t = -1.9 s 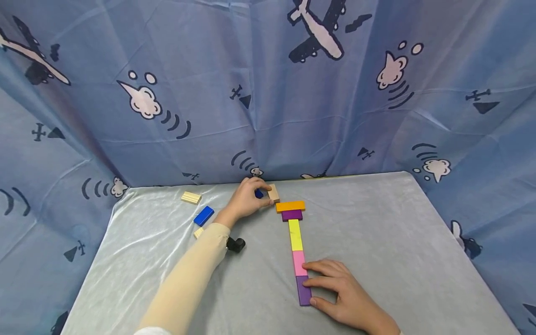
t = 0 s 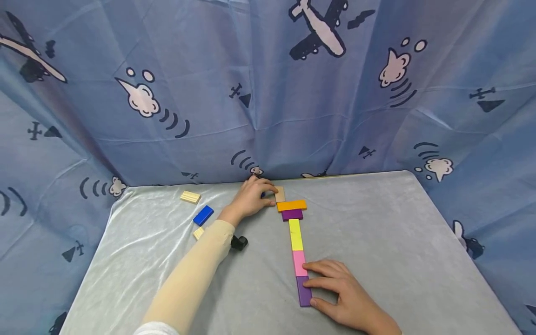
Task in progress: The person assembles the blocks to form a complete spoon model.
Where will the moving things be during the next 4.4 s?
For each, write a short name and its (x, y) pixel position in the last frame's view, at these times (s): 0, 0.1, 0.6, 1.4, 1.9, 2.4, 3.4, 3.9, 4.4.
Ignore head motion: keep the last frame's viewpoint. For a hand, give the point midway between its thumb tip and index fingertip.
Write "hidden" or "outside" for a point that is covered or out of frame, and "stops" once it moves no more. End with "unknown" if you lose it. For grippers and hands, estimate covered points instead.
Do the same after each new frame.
pale striped wooden block: (198, 233) (198, 233) (199, 233) (201, 235) (203, 239) (207, 236) (279, 205) (297, 194) (307, 190)
left hand: (286, 197) (284, 196) (264, 197) (224, 231) (217, 241) (220, 238) (290, 211) (308, 199) (317, 195)

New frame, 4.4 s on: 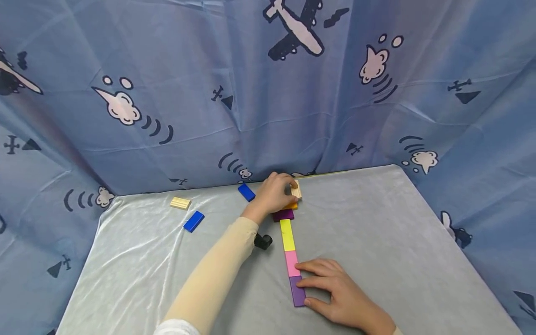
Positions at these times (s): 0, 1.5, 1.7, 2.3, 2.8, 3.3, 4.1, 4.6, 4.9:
left hand: (307, 194) (304, 195) (302, 195) (294, 195) (261, 200) (238, 211) (200, 223) stops

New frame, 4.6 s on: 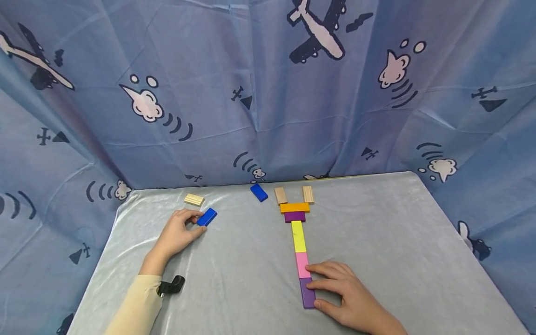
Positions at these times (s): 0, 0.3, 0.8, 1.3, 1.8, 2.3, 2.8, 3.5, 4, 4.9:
blue block: (207, 217) (207, 217) (227, 210) (271, 200) (290, 194) (296, 194) (296, 197) stops
left hand: (214, 221) (212, 221) (233, 214) (275, 203) (294, 197) (300, 196) (299, 198) (296, 198) (297, 198) (290, 194)

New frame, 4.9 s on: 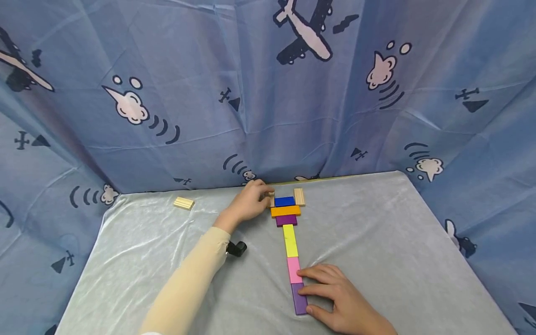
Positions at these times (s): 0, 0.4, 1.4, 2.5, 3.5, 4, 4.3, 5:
blue block: (249, 194) (250, 195) (249, 196) (277, 189) (284, 193) stops
left hand: (281, 195) (263, 193) (254, 196) (281, 190) (289, 193) (287, 194) (286, 194) (235, 192)

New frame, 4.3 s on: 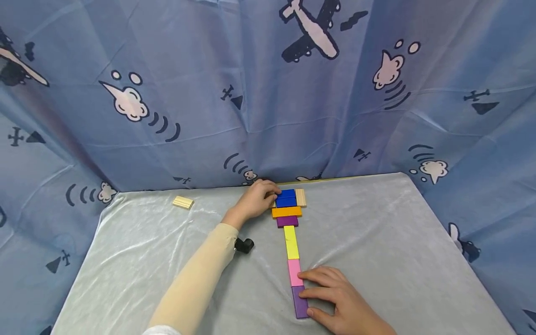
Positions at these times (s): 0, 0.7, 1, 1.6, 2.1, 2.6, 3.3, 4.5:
pale striped wooden block: (183, 202) (183, 202) (183, 202) (183, 202) (182, 201) (201, 196) (261, 190) (285, 184)
left hand: (287, 194) (236, 192) (215, 193) (188, 201) (188, 203) (207, 198) (264, 194) (289, 187)

